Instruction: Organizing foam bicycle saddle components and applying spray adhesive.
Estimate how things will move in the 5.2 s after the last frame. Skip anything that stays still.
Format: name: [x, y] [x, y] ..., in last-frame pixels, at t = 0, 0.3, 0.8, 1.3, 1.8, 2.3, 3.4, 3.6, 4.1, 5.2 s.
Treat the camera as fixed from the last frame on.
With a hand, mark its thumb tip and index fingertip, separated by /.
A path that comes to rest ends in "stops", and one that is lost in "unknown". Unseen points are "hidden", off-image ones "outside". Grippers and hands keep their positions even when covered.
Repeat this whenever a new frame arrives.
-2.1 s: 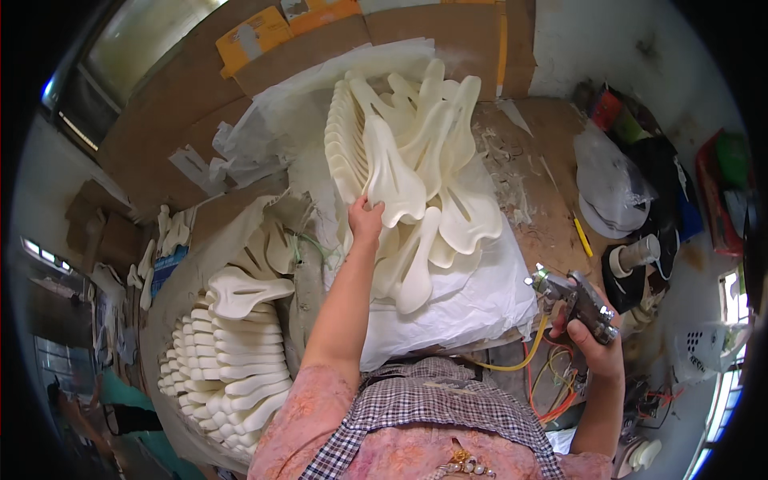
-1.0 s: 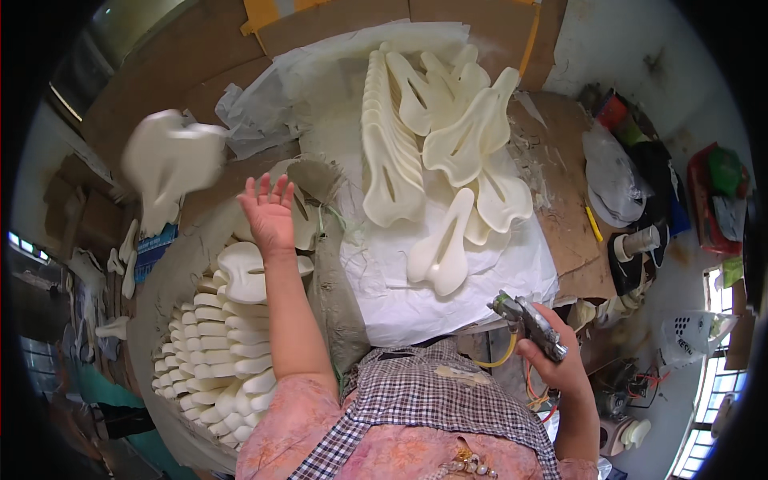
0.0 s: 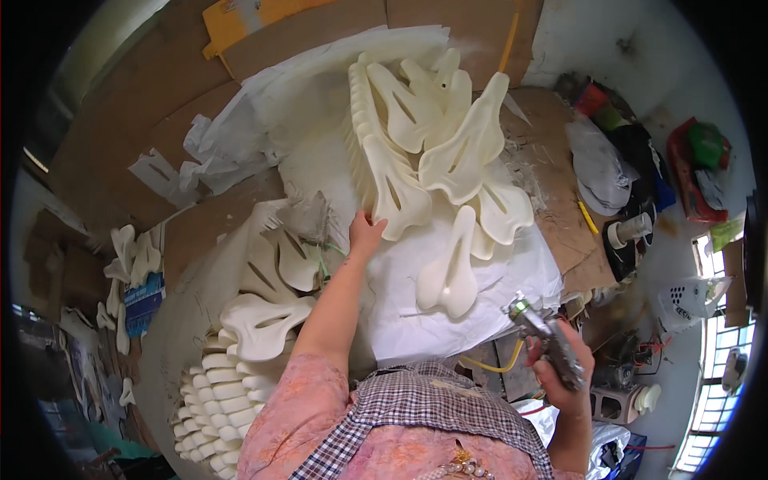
metal spray gun: [547, 340] [521, 321] [526, 317] [516, 301] [508, 296] [508, 286] [592, 283] [568, 304] [595, 268] [566, 265]
cream foam saddle: [397, 194] [300, 142] hidden hidden hidden hidden hidden hidden hidden hidden
cream foam saddle: hidden [383, 191] [380, 191] [149, 199] hidden hidden hidden hidden hidden hidden
cream foam saddle: hidden hidden [368, 148] [368, 148] [349, 137] hidden hidden hidden hidden hidden
cream foam saddle: [463, 152] [463, 152] [463, 152] [463, 152] [463, 152] [463, 152] [465, 149] [466, 151] [424, 161] hidden
left hand: [384, 217]/[376, 217] [293, 192]/[302, 183] [368, 217]/[365, 212] [269, 187]/[272, 181] [348, 188]/[340, 185] [367, 183]/[357, 182] [430, 176]/[425, 163] [431, 183]/[428, 171] [403, 190]/[398, 182] [411, 146]/[410, 136]
right hand: [534, 367]/[549, 324] [511, 342]/[524, 304] [514, 343]/[523, 302] [504, 325]/[515, 285] [498, 317]/[508, 282] [496, 313]/[508, 273] [579, 303]/[595, 270] [558, 323]/[572, 290] [583, 289]/[596, 254] [558, 279]/[564, 257]

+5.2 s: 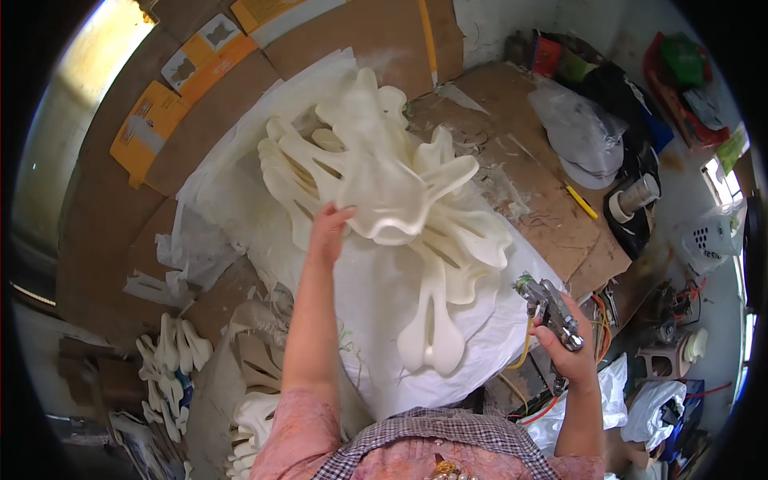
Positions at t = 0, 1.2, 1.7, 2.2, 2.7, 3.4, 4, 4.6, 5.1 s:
metal spray gun: [550, 310] [628, 317] [609, 399] [547, 412] [507, 415] [575, 408] [574, 397] [577, 389] [656, 306]
cream foam saddle: [442, 168] [437, 181] [210, 267] [297, 375] [318, 384] [118, 370] hidden hidden hidden
cream foam saddle: [431, 326] [431, 326] [431, 326] [431, 326] [431, 326] [431, 326] [389, 313] [388, 301] [340, 303]
left hand: [346, 210]/[344, 196] [405, 210]/[401, 180] [278, 262]/[268, 247] [331, 317]/[317, 311] [288, 372]/[280, 367] [203, 355]/[209, 348] [376, 313]/[374, 294] [388, 328]/[372, 308] [351, 333]/[337, 316]
right hand: [539, 333]/[548, 297] [625, 346]/[624, 304] [604, 432]/[609, 372] [545, 441]/[548, 390] [507, 445]/[504, 394] [570, 443]/[572, 384] [569, 425]/[569, 381] [569, 420]/[567, 373] [655, 326]/[647, 286]

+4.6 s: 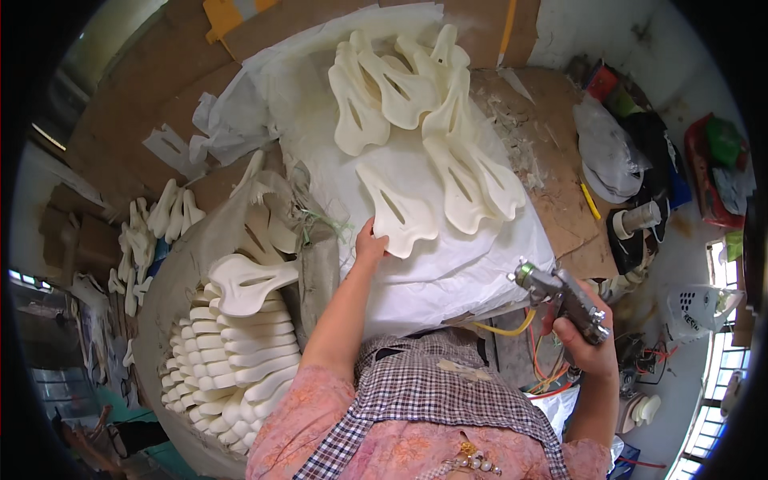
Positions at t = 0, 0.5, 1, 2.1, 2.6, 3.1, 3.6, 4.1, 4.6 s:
metal spray gun: [564, 300] [638, 272] [650, 251] [609, 201] [594, 187] [545, 190] [548, 177] [556, 157] [556, 141]
cream foam saddle: [397, 212] [358, 190] hidden hidden hidden hidden hidden hidden hidden
cream foam saddle: [461, 192] [461, 192] [461, 192] [427, 207] hidden hidden hidden hidden hidden
cream foam saddle: [448, 110] [448, 110] [448, 110] [448, 110] [459, 130] [391, 137] hidden hidden hidden
cream foam saddle: [401, 92] [401, 92] [401, 92] [401, 92] [401, 92] [401, 92] [401, 92] [402, 101] [419, 90]
left hand: [387, 238]/[379, 218] [357, 223]/[348, 205] [493, 193]/[486, 186] [418, 229]/[417, 214] [441, 145]/[442, 129] [358, 165]/[360, 151] [376, 147]/[374, 149] [405, 135]/[399, 138] [415, 121]/[399, 122]
right hand: [553, 329]/[556, 286] [637, 286]/[633, 256] [648, 268]/[642, 242] [608, 213]/[602, 183] [592, 198]/[586, 179] [542, 205]/[539, 184] [541, 192]/[543, 164] [548, 175]/[548, 143] [552, 163]/[552, 129]

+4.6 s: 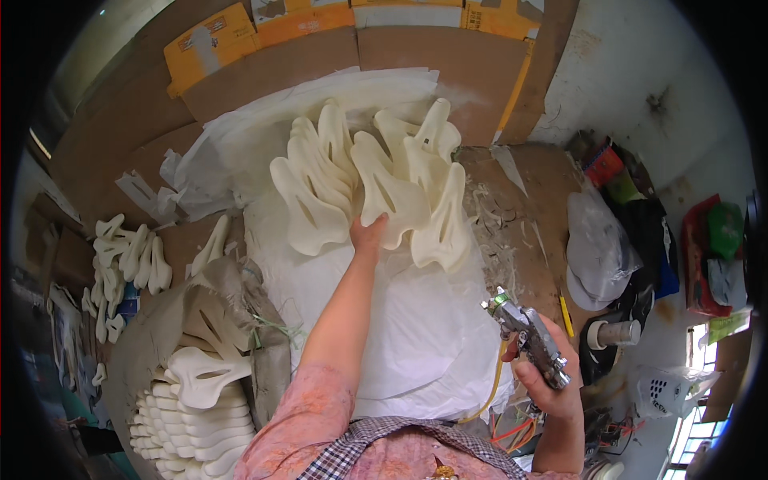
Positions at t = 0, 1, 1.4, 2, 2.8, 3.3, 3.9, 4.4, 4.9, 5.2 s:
metal spray gun: [528, 336] [558, 343] [552, 332] [566, 277] [554, 300] [542, 282] [538, 294] [586, 272] [561, 252] [569, 259]
cream foam saddle: [389, 196] [406, 233] [389, 229] [377, 215] [105, 165] hidden hidden hidden hidden hidden
cream foam saddle: [443, 226] [443, 226] [443, 226] [391, 212] [118, 156] hidden hidden hidden hidden hidden
cream foam saddle: hidden hidden [393, 181] [393, 181] [393, 181] [393, 181] [378, 179] [431, 162] [399, 199] [431, 170]
cream foam saddle: [430, 134] [430, 134] [430, 134] [430, 134] [430, 134] [430, 134] [430, 134] [435, 121] [363, 164] [398, 134]
left hand: [386, 216]/[370, 212] [371, 257]/[364, 239] [366, 258]/[365, 242] [359, 256]/[353, 237] [122, 203]/[135, 205] [345, 195]/[339, 190] [360, 202]/[352, 190] [405, 172]/[401, 155] [380, 227]/[376, 212] [412, 194]/[409, 176]
right hand: [513, 367]/[529, 315] [553, 357]/[557, 324] [549, 343]/[553, 311] [558, 289]/[562, 255] [547, 313]/[551, 283] [531, 297]/[535, 263] [533, 298]/[538, 266] [583, 279]/[585, 256] [554, 259]/[558, 229] [561, 263]/[562, 250]

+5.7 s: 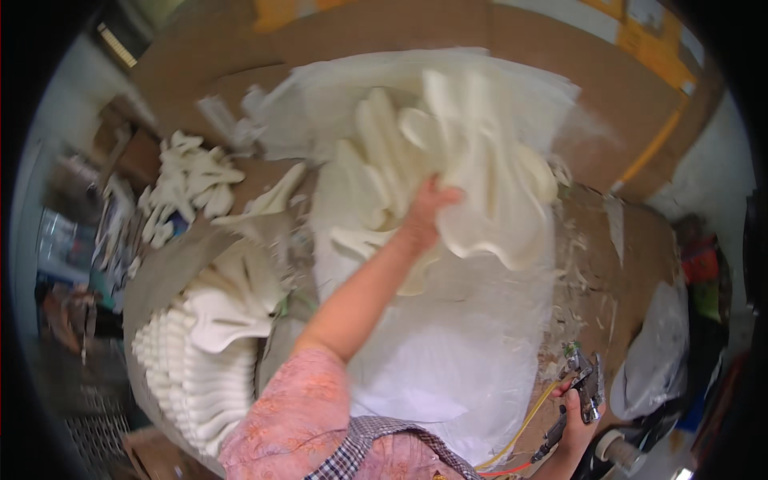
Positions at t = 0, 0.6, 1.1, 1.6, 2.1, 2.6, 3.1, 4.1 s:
metal spray gun: [584, 384] [503, 347] stops
left hand: [448, 183]/[449, 168] [377, 272]/[379, 263] [417, 318]/[417, 313] [449, 333]/[447, 324] [469, 376]/[466, 372] [453, 386]/[455, 377] [455, 387]/[466, 375] [456, 396]/[458, 385]
right hand: [571, 393]/[578, 380] [395, 320]/[398, 289] [312, 379]/[309, 364] [363, 382]/[354, 371] [403, 445]/[387, 451] [390, 432]/[369, 435] [389, 440]/[369, 446] [380, 444]/[382, 430]

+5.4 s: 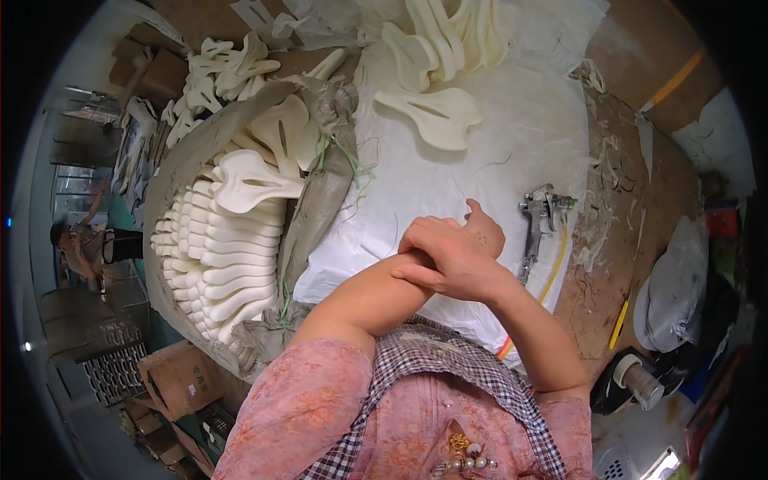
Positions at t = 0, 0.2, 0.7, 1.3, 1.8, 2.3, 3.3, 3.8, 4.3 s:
metal spray gun: [539, 216] [539, 216] [541, 206] [524, 278] [489, 240] [517, 148] [533, 211] [546, 235] [586, 243]
cream foam saddle: [436, 114] [436, 114] [436, 114] [428, 136] [232, 41] hidden hidden hidden hidden
cream foam saddle: [410, 56] [410, 56] [410, 56] [410, 56] [410, 56] [422, 58] [420, 87] [404, 59] hidden
cream foam saddle: hidden hidden hidden [437, 24] [437, 24] [437, 24] [437, 24] [437, 24] [515, 70]
left hand: [461, 257]/[470, 244] [478, 254]/[479, 244] [437, 156]/[426, 163] [405, 158]/[405, 147] [255, 78]/[272, 70] [424, 55]/[423, 56] [413, 101]/[419, 77] [400, 75]/[405, 60] [502, 55]/[506, 53]
right hand: [400, 274]/[400, 252] [387, 251]/[400, 241] [526, 228]/[545, 203] [509, 306]/[531, 255] [467, 260]/[503, 218] [499, 163]/[524, 144] [494, 234]/[560, 198] [514, 249]/[558, 218] [568, 247]/[594, 231]

